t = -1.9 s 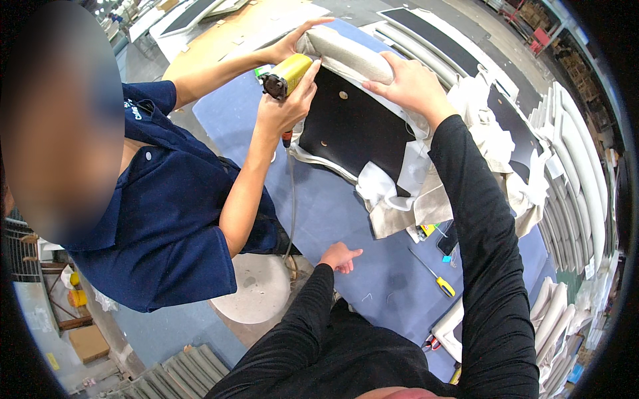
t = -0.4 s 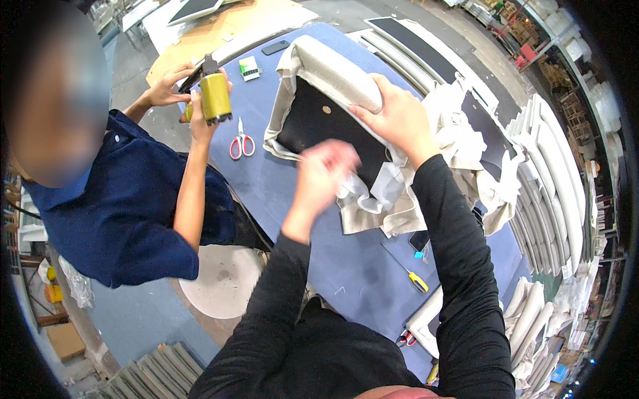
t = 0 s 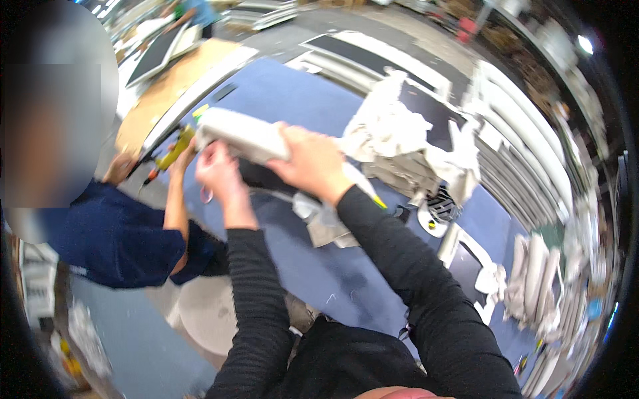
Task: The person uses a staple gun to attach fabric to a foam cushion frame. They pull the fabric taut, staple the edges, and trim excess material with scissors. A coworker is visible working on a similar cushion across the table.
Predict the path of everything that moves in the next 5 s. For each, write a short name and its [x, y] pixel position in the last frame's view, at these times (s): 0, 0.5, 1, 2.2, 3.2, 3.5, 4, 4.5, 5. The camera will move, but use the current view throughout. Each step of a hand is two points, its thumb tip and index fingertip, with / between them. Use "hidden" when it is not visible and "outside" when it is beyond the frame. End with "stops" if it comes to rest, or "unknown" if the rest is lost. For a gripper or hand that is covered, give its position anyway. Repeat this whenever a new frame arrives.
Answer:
beige fabric seat cushion with black backing: [280, 170] [276, 177] [290, 179] [489, 308] [378, 255] stops
long yellow-handled screwdriver: [392, 266] [392, 266] [392, 266] [362, 280] [354, 250] [346, 244] [353, 246] [338, 243] [330, 241]
left hand: [219, 141]/[218, 141] [204, 150]/[209, 149] [276, 236]/[277, 233] [372, 295]/[368, 284] [355, 258]/[350, 244] [345, 253]/[339, 239] [354, 254]/[349, 242] [338, 253]/[331, 239] [325, 252]/[322, 239]
right hand: [273, 163]/[282, 126] [267, 173]/[272, 137] [285, 172]/[295, 128] [551, 319]/[573, 277] [415, 209]/[425, 189] [415, 210]/[426, 189] stops

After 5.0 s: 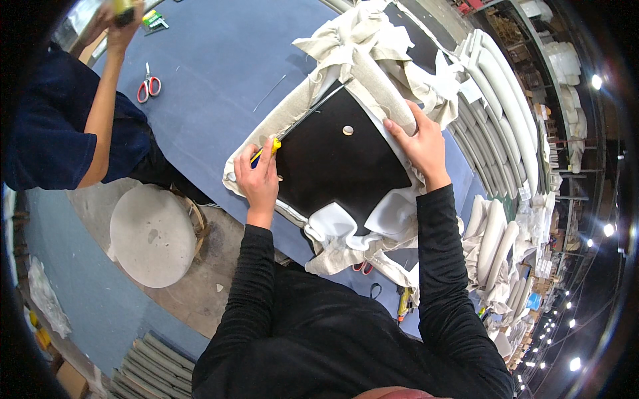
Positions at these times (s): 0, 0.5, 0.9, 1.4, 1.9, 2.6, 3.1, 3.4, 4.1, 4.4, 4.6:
beige fabric seat cushion with black backing: [334, 164] [334, 164] [336, 165] [338, 174] [338, 162] [318, 106] [278, 62] [266, 59] stops
long yellow-handled screwdriver: [279, 141] [275, 140] [286, 140] [238, 241] [230, 239] [230, 241] [228, 246] [235, 260] [331, 214] [338, 214] [338, 214]
left hand: [272, 155]/[270, 137] [271, 154]/[268, 136] [287, 155]/[281, 135] [261, 241]/[256, 243] [250, 247]/[246, 248] [247, 248]/[247, 252] [246, 249]/[246, 254] [246, 263]/[243, 256] [314, 223]/[319, 206] [306, 248]/[307, 224] [294, 259]/[288, 234]
right hand: [385, 121]/[401, 104] [385, 122]/[400, 104] [386, 123]/[401, 104] [397, 123]/[407, 109] [395, 184]/[395, 117] [353, 54]/[345, 15] [300, 19]/outside [354, 96]/[347, 80] [387, 280]/[383, 276] [388, 288]/[393, 277] [389, 283]/[398, 271]

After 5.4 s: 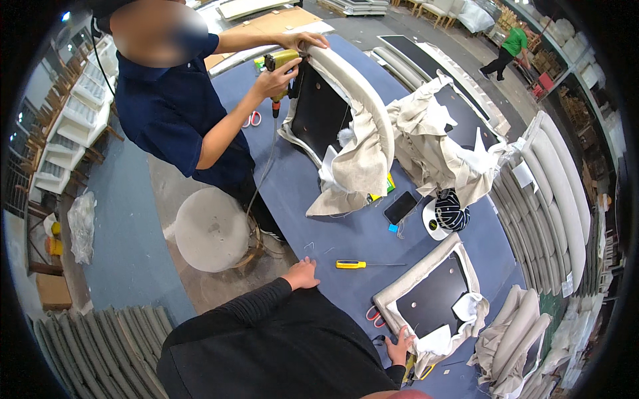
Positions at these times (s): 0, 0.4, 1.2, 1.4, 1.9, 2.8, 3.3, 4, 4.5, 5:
left hand: [317, 283]/[311, 262] [317, 284]/[312, 261] [316, 281]/[311, 258] [319, 280]/[315, 258] [306, 249]/[305, 243] [369, 208]/[380, 220] [268, 158]/[279, 175] [302, 134]/[292, 120] [347, 211]/[361, 198] [325, 220]/[329, 206]
right hand: [382, 340]/[406, 324] [383, 340]/[406, 325] [402, 303]/[416, 291] [401, 228]/[409, 216] [361, 242]/[376, 229] [346, 276]/[358, 254] [351, 269]/[365, 245] [348, 271]/[363, 244] [356, 264]/[370, 246] [365, 296]/[368, 287]

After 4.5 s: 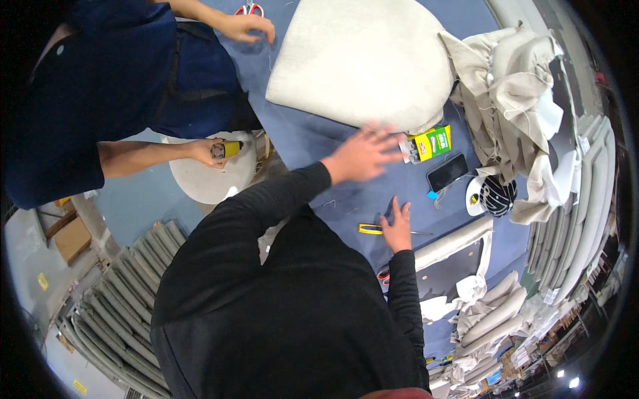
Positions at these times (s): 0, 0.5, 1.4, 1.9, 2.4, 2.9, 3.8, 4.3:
beige fabric seat cushion with black backing: [449, 269] [449, 269] [449, 269] [449, 269] [448, 271] [428, 247] [414, 313] [413, 283]
left hand: [384, 167]/[406, 157] [354, 172]/[360, 153] [364, 283]/[374, 272] [358, 270]/[367, 257] [395, 265]/[401, 256] [442, 232]/[441, 216] [378, 329]/[410, 329] [417, 268]/[426, 241]
right hand: [380, 218]/[399, 198] [382, 261]/[387, 250] [399, 309]/[401, 304] [419, 299]/[424, 301] [455, 312]/[461, 317] [454, 285]/[453, 288] [438, 341]/[438, 326] [434, 326]/[433, 316]

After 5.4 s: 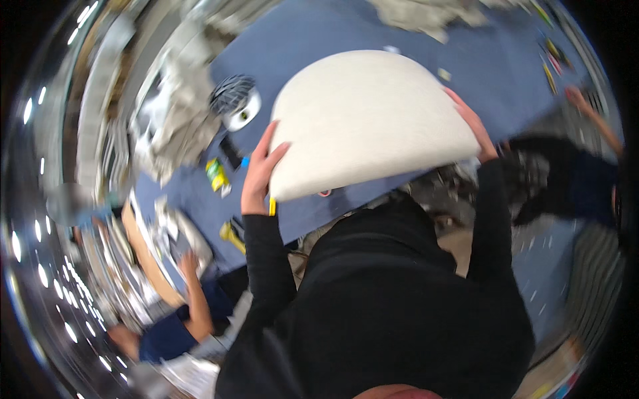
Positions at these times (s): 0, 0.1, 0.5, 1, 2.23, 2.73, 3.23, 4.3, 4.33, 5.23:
beige fabric seat cushion with black backing: [369, 122] [363, 118] [340, 97] [371, 115] [263, 158] [272, 161] [270, 158] [269, 160] [269, 160] [270, 165]
yellow pneumatic staple gun: [413, 141] [413, 141] [413, 141] [413, 141] [409, 137] [352, 145] [288, 217] [276, 233] [277, 233] [285, 237]
left hand: [287, 146]/[278, 124] [273, 140]/[272, 121] [229, 163]/[214, 141] [323, 196]/[286, 161] [210, 114]/[197, 95] [207, 173]/[213, 152] [210, 222]/[216, 200] [249, 243]/[217, 197] [250, 244]/[217, 197] [246, 246]/[217, 209]
right hand: [457, 103]/[441, 91] [456, 99]/[444, 86] [457, 71]/[438, 70] [409, 52]/[420, 31] [415, 153]/[412, 127] [360, 156]/[359, 144] [303, 229]/[284, 208] [288, 243]/[258, 212] [288, 244]/[258, 212] [289, 248]/[261, 218]

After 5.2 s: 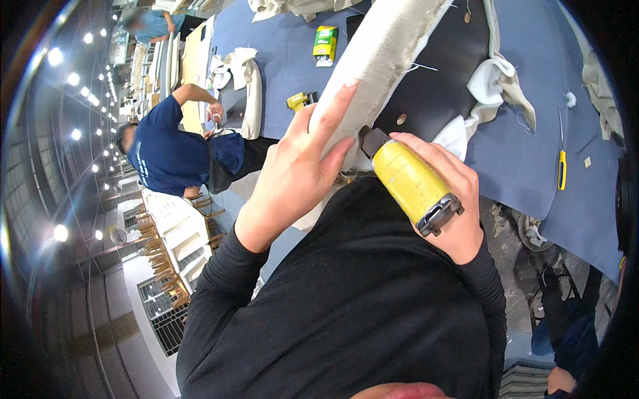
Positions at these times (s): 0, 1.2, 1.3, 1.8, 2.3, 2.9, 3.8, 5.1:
beige fabric seat cushion with black backing: [419, 80] [408, 96] [408, 96] [404, 96] [413, 89] [527, 129] [478, 61] [582, 105]
yellow pneumatic staple gun: [411, 183] [402, 207] [395, 212] [382, 213] [421, 202] [554, 177] [554, 177] [537, 256]
left hand: [341, 147]/[344, 82] [333, 163]/[350, 93] [333, 163]/[350, 93] [331, 167]/[348, 93] [350, 170]/[352, 85] [479, 220]/[488, 125] [421, 58]/[373, 4] [565, 138]/[590, 108]
right hand: [398, 192]/[399, 136] [389, 208]/[391, 153] [386, 213]/[387, 157] [376, 222]/[374, 163] [410, 211]/[411, 155] [595, 158]/[587, 117] [531, 82]/[538, 59] [513, 229]/[525, 219]

